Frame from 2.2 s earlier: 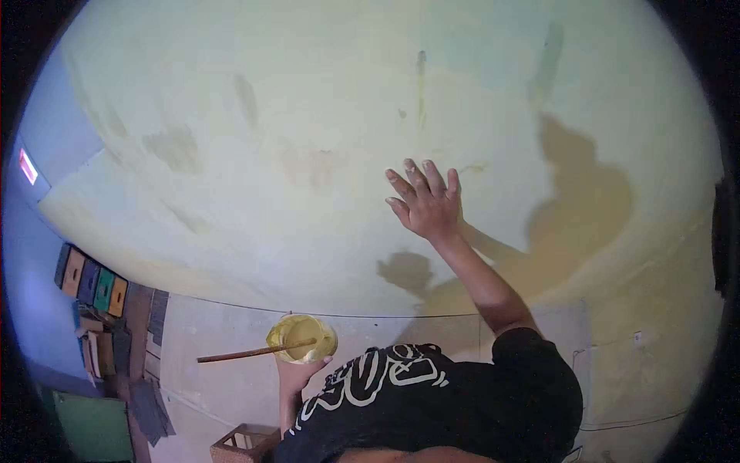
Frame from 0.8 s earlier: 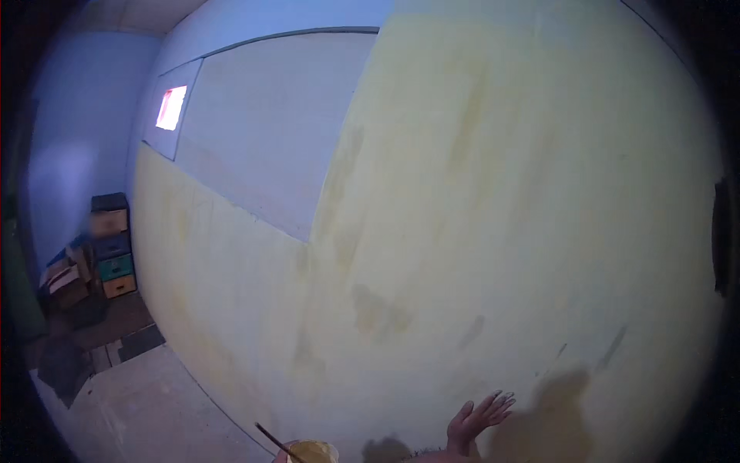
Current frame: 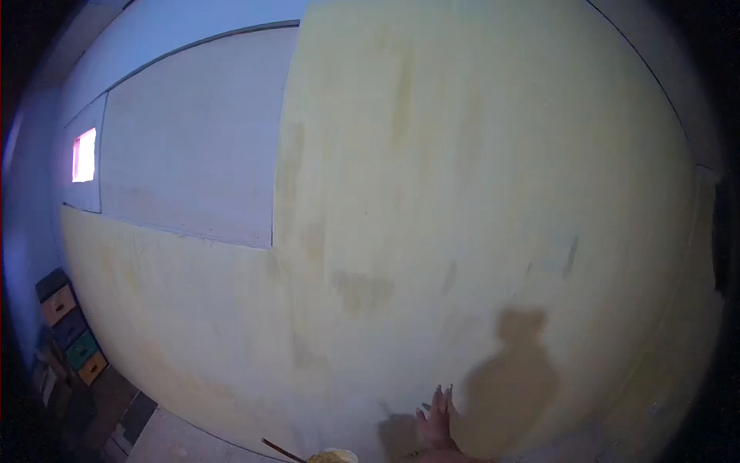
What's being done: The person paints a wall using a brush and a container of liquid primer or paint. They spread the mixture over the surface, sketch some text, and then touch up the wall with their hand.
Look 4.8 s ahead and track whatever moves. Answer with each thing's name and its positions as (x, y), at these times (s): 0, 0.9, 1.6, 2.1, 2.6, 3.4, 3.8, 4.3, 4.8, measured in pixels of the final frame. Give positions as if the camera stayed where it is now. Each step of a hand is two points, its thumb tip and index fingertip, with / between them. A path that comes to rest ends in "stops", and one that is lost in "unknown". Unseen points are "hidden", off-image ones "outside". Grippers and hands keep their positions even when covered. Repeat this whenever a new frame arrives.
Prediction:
cup of yellow paint: (333, 456) outside outside outside outside outside outside outside outside
long wooden paintbrush: (283, 450) outside outside outside outside outside outside outside outside
left hand: outside/(331, 447) outside outside outside outside outside outside outside outside

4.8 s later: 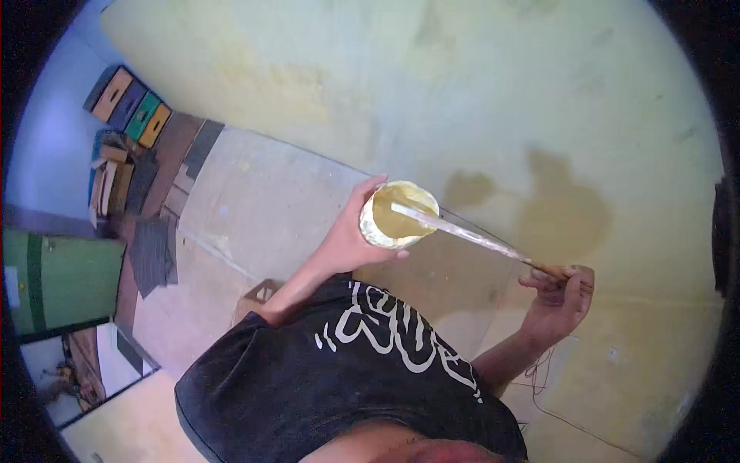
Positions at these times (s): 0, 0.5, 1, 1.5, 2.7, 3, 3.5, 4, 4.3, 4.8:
cup of yellow paint: (399, 215) (403, 224) (402, 231) (394, 223) (407, 200) (404, 206) (401, 207) (400, 206) (394, 207) (390, 211)
long wooden paintbrush: (486, 242) (493, 276) (490, 274) (507, 259) (633, 251) (624, 246) (617, 223) (595, 203) (579, 187) (572, 180)
left hand: (405, 254)/(382, 180) (396, 266)/(405, 194) (397, 268)/(405, 204) (395, 259)/(396, 205) (402, 238)/(417, 198) (404, 246)/(417, 207) (402, 248)/(415, 210) (406, 245)/(413, 207) (396, 247)/(405, 195) (397, 252)/(394, 183)
right hand: (581, 276)/(569, 271) (555, 329)/(551, 318) (539, 311)/(540, 304) (567, 320)/(558, 312) (586, 329)/(604, 321) (579, 330)/(593, 315) (574, 301)/(586, 286) (569, 263)/(578, 257) (549, 253)/(566, 247) (545, 251)/(557, 243)

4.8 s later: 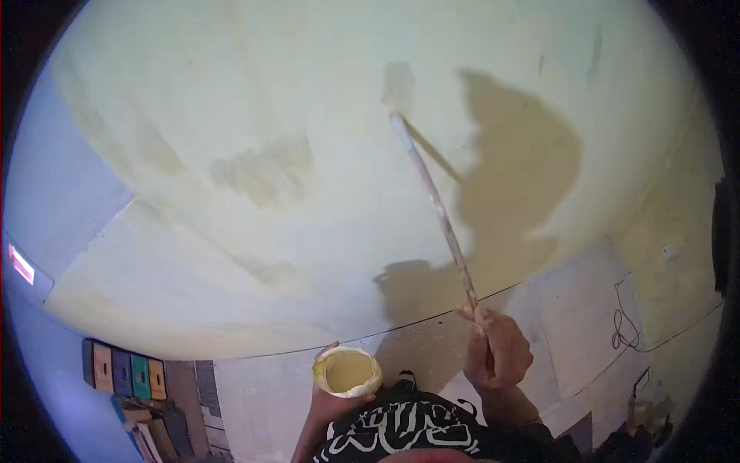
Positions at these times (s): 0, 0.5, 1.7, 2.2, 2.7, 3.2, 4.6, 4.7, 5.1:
cup of yellow paint: (347, 372) (343, 364) (349, 358) (354, 365) (344, 365) (362, 356) (340, 367) (310, 390) (263, 427)
long wooden paintbrush: (450, 234) (461, 218) (479, 154) (458, 134) (444, 154) (480, 276) (352, 321) (319, 343) (259, 383)
left hand: (377, 398)/(333, 346) (373, 389)/(333, 340) (379, 379)/(344, 343) (386, 384)/(350, 353) (381, 384)/(340, 350) (386, 381)/(343, 330) (371, 378)/(312, 354) (338, 403)/(279, 376) (294, 442)/(238, 414)
right hand: (479, 324)/(483, 311) (484, 307)/(489, 283) (499, 204)/(495, 200) (476, 168)/(474, 164) (465, 191)/(464, 184) (583, 284)/(568, 288) (380, 146)/(392, 106) (364, 157)/(388, 120) (343, 217)/(364, 186)

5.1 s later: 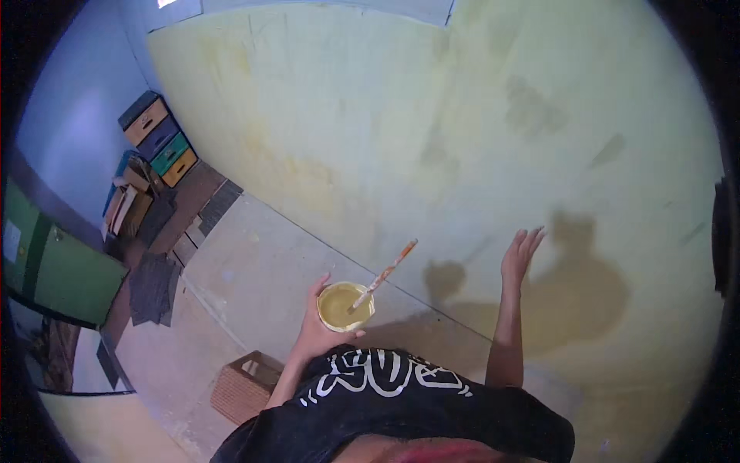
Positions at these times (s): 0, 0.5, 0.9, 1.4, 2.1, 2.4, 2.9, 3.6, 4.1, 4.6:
cup of yellow paint: (345, 307) (317, 314) (323, 294) (319, 263) (289, 241) (278, 226) (278, 210) (298, 247) (296, 239) (299, 248)
long wooden paintbrush: (384, 274) (336, 277) (343, 256) (330, 226) (302, 205) (296, 192) (324, 192) (351, 248) (351, 249) (344, 249)
left hand: (362, 337)/(329, 279) (339, 338)/(295, 288) (344, 324)/(311, 265) (339, 289)/(310, 241) (308, 264)/(284, 221) (297, 247)/(271, 201) (301, 241)/(273, 178) (311, 274)/(298, 213) (304, 281)/(308, 202) (310, 287)/(307, 213)
right hand: (520, 230)/(541, 227) (505, 231)/(539, 224) (521, 239)/(553, 251) (528, 240)/(570, 249) (487, 222)/(507, 192) (471, 172)/(483, 133) (543, 186)/(565, 154) (596, 214)/(624, 195) (498, 230)/(508, 184) (446, 229)/(438, 224)

